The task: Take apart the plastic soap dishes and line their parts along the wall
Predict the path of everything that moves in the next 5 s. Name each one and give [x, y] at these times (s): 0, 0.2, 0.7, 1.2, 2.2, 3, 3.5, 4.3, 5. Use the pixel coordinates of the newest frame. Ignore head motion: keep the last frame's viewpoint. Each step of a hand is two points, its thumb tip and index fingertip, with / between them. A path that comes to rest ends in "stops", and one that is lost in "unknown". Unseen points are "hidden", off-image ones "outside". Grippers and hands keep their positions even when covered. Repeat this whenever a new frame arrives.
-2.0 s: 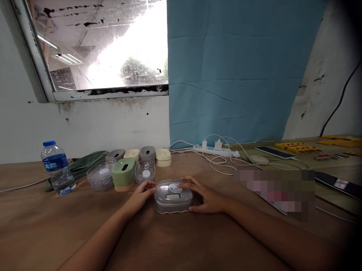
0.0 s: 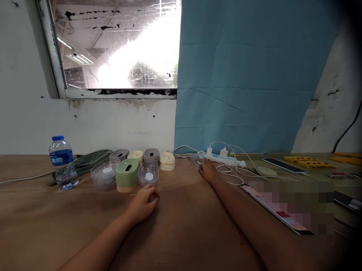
cream soap dish base: [167, 157] [167, 157] [167, 157] [167, 156] [173, 211] [179, 231] [178, 231] [177, 230] [179, 227]
green slotted soap dish insert: [127, 169] [127, 169] [127, 169] [127, 169] [129, 166] [176, 212] [177, 213] [175, 211] [178, 210]
clear lid with sticker: [148, 174] [148, 174] [148, 174] [148, 174] [148, 174] [148, 174] [148, 174] [148, 174] [154, 169]
left hand: [156, 199]/[160, 201] [156, 199]/[160, 200] [152, 194]/[157, 193] [142, 182]/[147, 180] [135, 174]/[134, 168] [163, 232]/[171, 219] [163, 207]/[169, 202] [144, 184]/[147, 189] [149, 177]/[137, 184]
right hand: [200, 168]/[198, 159] [202, 169]/[198, 159] [171, 164]/[169, 160] [167, 161]/[167, 159] [193, 222]/[191, 215] [197, 235]/[180, 197] [197, 236]/[179, 200] [195, 233]/[179, 200] [193, 220]/[188, 181]

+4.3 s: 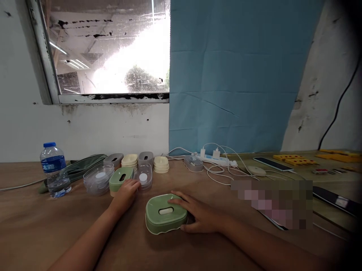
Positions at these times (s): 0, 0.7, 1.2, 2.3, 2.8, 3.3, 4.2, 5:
cream soap dish base: [167, 230] [169, 227] [169, 227] [169, 227] [171, 228] [171, 229] [171, 229] [179, 190]
green slotted soap dish insert: [166, 212] [169, 211] [169, 211] [169, 211] [171, 212] [171, 212] [171, 213] [181, 183]
clear lid with sticker: [143, 177] [145, 171] [166, 185] [169, 204] [171, 205] [171, 206] [170, 205] [182, 179]
left hand: [137, 187]/[140, 191] [140, 180]/[128, 187] [147, 192]/[138, 190] [148, 208]/[154, 192] [151, 215]/[157, 194] [156, 229]/[161, 193] [157, 224]/[161, 192] [142, 185]/[144, 182]
right hand: [185, 233]/[170, 201] [183, 220]/[179, 183] [185, 201]/[184, 179] [186, 217]/[182, 195] [189, 232]/[173, 195] [188, 231]/[174, 199] [187, 230]/[174, 198] [187, 195]/[187, 175]

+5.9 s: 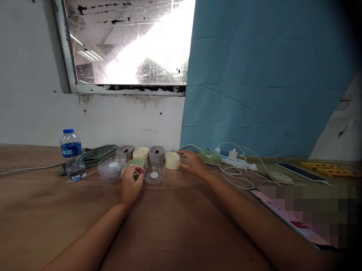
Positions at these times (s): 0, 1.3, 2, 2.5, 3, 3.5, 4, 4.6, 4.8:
cream soap dish base: [172, 157] [185, 214] [187, 221] [189, 229] [184, 227] [183, 222] stops
green slotted soap dish insert: [135, 166] [136, 167] [186, 196] [189, 211] [185, 211] [183, 206] stops
clear lid with sticker: [154, 174] [154, 174] [154, 174] [154, 174] [154, 174] [154, 174] [157, 166] [182, 189] [183, 188]
left hand: [141, 173]/[144, 172] [140, 174]/[140, 170] [175, 211]/[179, 203] [178, 233]/[185, 223] [171, 205]/[178, 202] [150, 181]/[155, 176] [148, 171]/[144, 176] [165, 187]/[159, 186] [164, 188]/[162, 182]
right hand: [182, 161]/[179, 151] [204, 226]/[202, 214] [206, 228]/[194, 194] [208, 231]/[194, 210] [207, 230]/[191, 212] [204, 224]/[191, 209] [205, 226]/[191, 206] [203, 221]/[191, 193] [203, 221]/[191, 193]

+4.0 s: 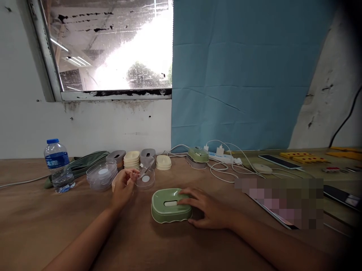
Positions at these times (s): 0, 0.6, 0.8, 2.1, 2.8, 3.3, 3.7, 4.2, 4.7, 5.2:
cream soap dish base: [171, 221] [171, 220] [171, 220] [185, 190] hidden hidden hidden hidden hidden hidden
green slotted soap dish insert: [171, 205] [171, 205] [171, 205] [187, 181] [178, 160] stops
clear lid with sticker: [145, 169] [169, 188] [170, 188] [187, 177] [179, 157] stops
cream soap dish base: [163, 160] [163, 160] [163, 160] [163, 160] [163, 160] [163, 159] [163, 203] [169, 220] stops
pink slotted soap dish insert: [117, 181] [117, 181] [117, 181] [117, 181] [117, 181] [121, 178] [132, 174] [146, 168] [168, 202] [167, 204]
left hand: [137, 175]/[132, 180] [152, 188]/[147, 188] [152, 189]/[151, 184] [153, 197]/[156, 192] [148, 195]/[154, 197] [129, 183]/[132, 178] unknown
right hand: [192, 222]/[179, 204] [190, 217]/[179, 192] [190, 217]/[179, 191] [196, 193]/[188, 175] [177, 164]/[174, 157] [165, 164]/[164, 163] [188, 212]/[180, 209] [192, 202]/[182, 182] [193, 217]/[178, 200] [194, 218]/[179, 205]

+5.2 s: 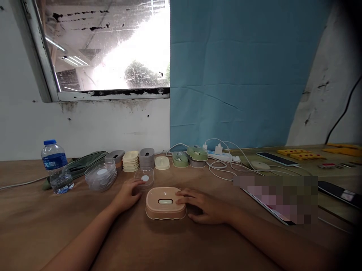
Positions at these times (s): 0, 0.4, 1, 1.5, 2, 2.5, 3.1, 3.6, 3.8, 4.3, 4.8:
cream soap dish base: [166, 218] [166, 218] [166, 218] [166, 218] [169, 220] [171, 224] [177, 190] hidden hidden hidden hidden
pink slotted soap dish insert: [166, 203] [169, 205] [169, 205] [169, 205] [169, 206] [171, 209] [179, 181] [175, 154] [176, 153] [180, 154] [180, 154]
clear lid with sticker: [144, 178] [139, 176] [169, 191] [169, 198] [169, 198] [171, 202] [180, 177] [175, 151] [176, 150] [180, 151] [180, 151]
cream soap dish base: [162, 163] [162, 163] [162, 163] [162, 163] [162, 163] [162, 163] [162, 163] [162, 163] [162, 163] [162, 166] [162, 201]
left hand: [142, 190]/[147, 183] [138, 180]/[136, 176] [152, 200]/[152, 190] [152, 198]/[155, 187] [152, 202]/[153, 194] [152, 204]/[157, 195] [144, 189]/[149, 183] [141, 187]/[145, 185] [141, 187]/[145, 186] [138, 186]/[142, 184] [147, 197]/[152, 191]
right hand: [193, 216]/[178, 204] [191, 214]/[180, 193] [189, 206]/[180, 189] [187, 205]/[176, 189] [188, 221]/[177, 191] [191, 225]/[178, 199] [185, 194]/[184, 171] [173, 156]/[179, 149] [174, 155]/[179, 148] [160, 173]/[161, 170] [180, 203]/[173, 199]

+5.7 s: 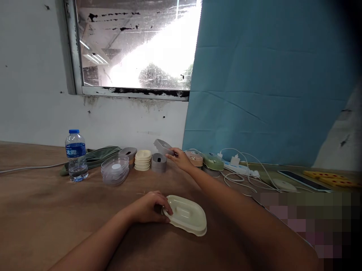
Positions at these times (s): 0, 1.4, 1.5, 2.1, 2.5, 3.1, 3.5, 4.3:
cream soap dish base: [186, 215] [189, 230] stops
grey slotted soap dish insert: [164, 148] [188, 214] [187, 213] [189, 213] [188, 213] [189, 213] [192, 215] [192, 215]
clear lid with sticker: [115, 168] [115, 168] [115, 168] [119, 164] [120, 164] [135, 166] [176, 181] [190, 203]
left hand: [171, 225]/[174, 216] [167, 215]/[170, 198] [161, 195]/[163, 188] [120, 171]/[127, 164] [122, 171]/[127, 165] [144, 168]/[140, 162] [163, 170]/[158, 169] [180, 196]/[177, 183]
right hand: [166, 155]/[167, 151] [210, 247]/[199, 222] [209, 243]/[199, 222] [212, 239]/[194, 219] [213, 239]/[198, 221] [213, 239]/[199, 221] [209, 218]/[197, 195] [203, 231]/[194, 198]

